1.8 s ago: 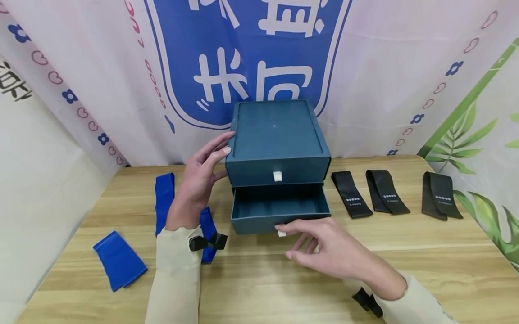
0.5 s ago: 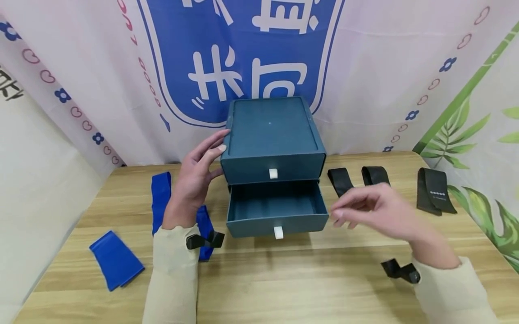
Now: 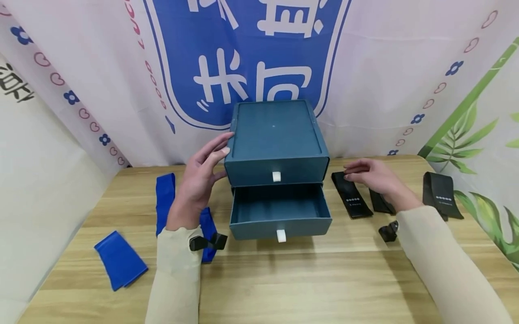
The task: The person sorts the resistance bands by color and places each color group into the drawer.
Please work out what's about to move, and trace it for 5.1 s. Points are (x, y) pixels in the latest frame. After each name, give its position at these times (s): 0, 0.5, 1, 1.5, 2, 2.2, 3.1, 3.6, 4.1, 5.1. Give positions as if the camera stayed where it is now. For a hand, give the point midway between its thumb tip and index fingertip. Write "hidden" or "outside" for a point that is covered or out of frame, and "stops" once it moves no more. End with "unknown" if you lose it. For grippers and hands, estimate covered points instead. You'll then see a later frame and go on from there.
black resistance band: (351, 195) (349, 196) (349, 198) (350, 202) (351, 193) (350, 181) (246, 185) (243, 182) (246, 195) (276, 209)
right hand: (337, 172) (332, 175) (335, 179) (346, 183) (355, 172) (354, 158) (255, 164) (248, 161) (260, 186) (286, 197)

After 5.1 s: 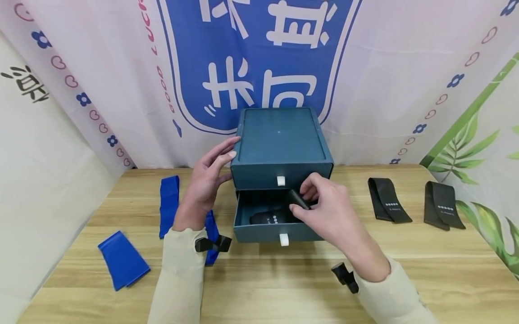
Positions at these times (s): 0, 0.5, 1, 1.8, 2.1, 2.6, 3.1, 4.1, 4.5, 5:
black resistance band: (388, 201) (388, 201) (388, 201) (385, 206) (384, 208) (385, 207) (377, 199) (362, 187) (351, 187) hidden
right hand: (290, 200) (326, 184) (366, 173) (371, 185) (372, 190) (376, 187) (376, 180) (367, 172) (363, 172) (369, 160)

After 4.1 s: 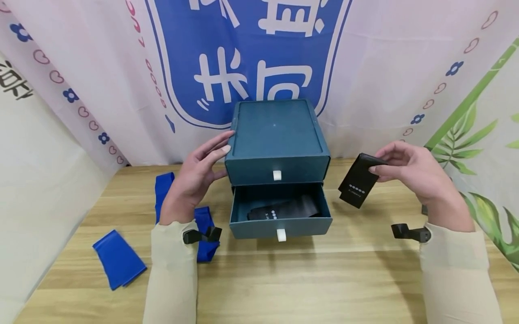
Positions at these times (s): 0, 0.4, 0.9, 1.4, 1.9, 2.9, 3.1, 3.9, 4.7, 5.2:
black resistance band: (359, 180) (354, 183) (353, 171) (305, 172) (264, 183) (252, 191) (259, 193) (279, 203) (286, 209) (286, 208)
right hand: (365, 166) (361, 165) (367, 153) (320, 154) (271, 167) (253, 183) (260, 187) (287, 201) (310, 194) (356, 185)

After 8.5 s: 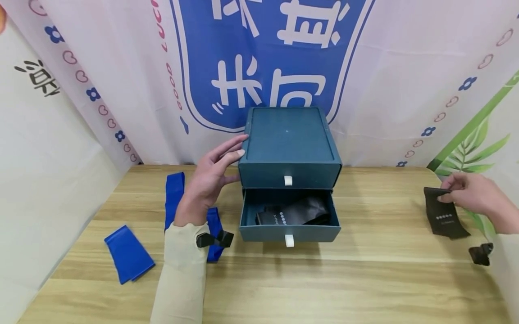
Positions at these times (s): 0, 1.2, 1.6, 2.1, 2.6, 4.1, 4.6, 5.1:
black resistance band: (444, 213) (422, 214) (391, 199) (365, 188) (299, 187) (277, 210) (285, 214) (294, 210)
right hand: (436, 195) (425, 196) (398, 187) (381, 173) (320, 173) (286, 207) (299, 209) (310, 224)

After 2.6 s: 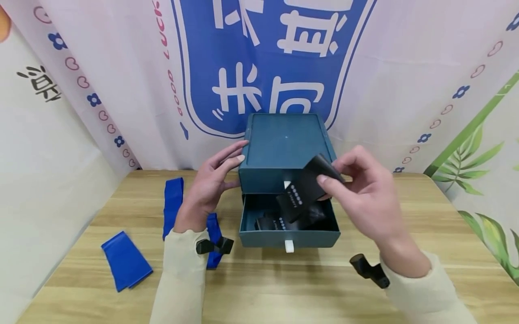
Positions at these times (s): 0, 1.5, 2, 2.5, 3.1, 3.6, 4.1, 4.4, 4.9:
teal middle drawer with white tab: (289, 231) (289, 231) (289, 231) (289, 231) (290, 230) (289, 230) (288, 224) (287, 215) (282, 208)
black resistance band: (306, 189) (279, 213) (287, 217) (296, 213) (296, 213) (296, 213) (296, 213) (296, 213) hidden
right hand: (320, 177) (287, 212) (299, 213) (310, 228) (284, 248) (281, 249) (279, 242) (278, 232) (276, 219)

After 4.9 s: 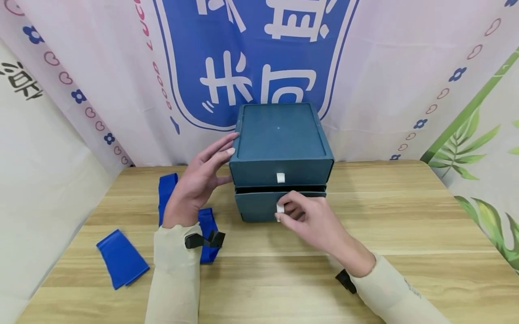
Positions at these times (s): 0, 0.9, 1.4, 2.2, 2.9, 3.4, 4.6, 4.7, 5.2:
teal bottom drawer with white tab: hidden (279, 214) (279, 214) (279, 214) (283, 214) (281, 216) (282, 228) stops
left hand: (227, 141) (228, 141) (227, 141) (271, 225) (274, 220) (276, 227) (279, 252) (278, 254) (279, 259)

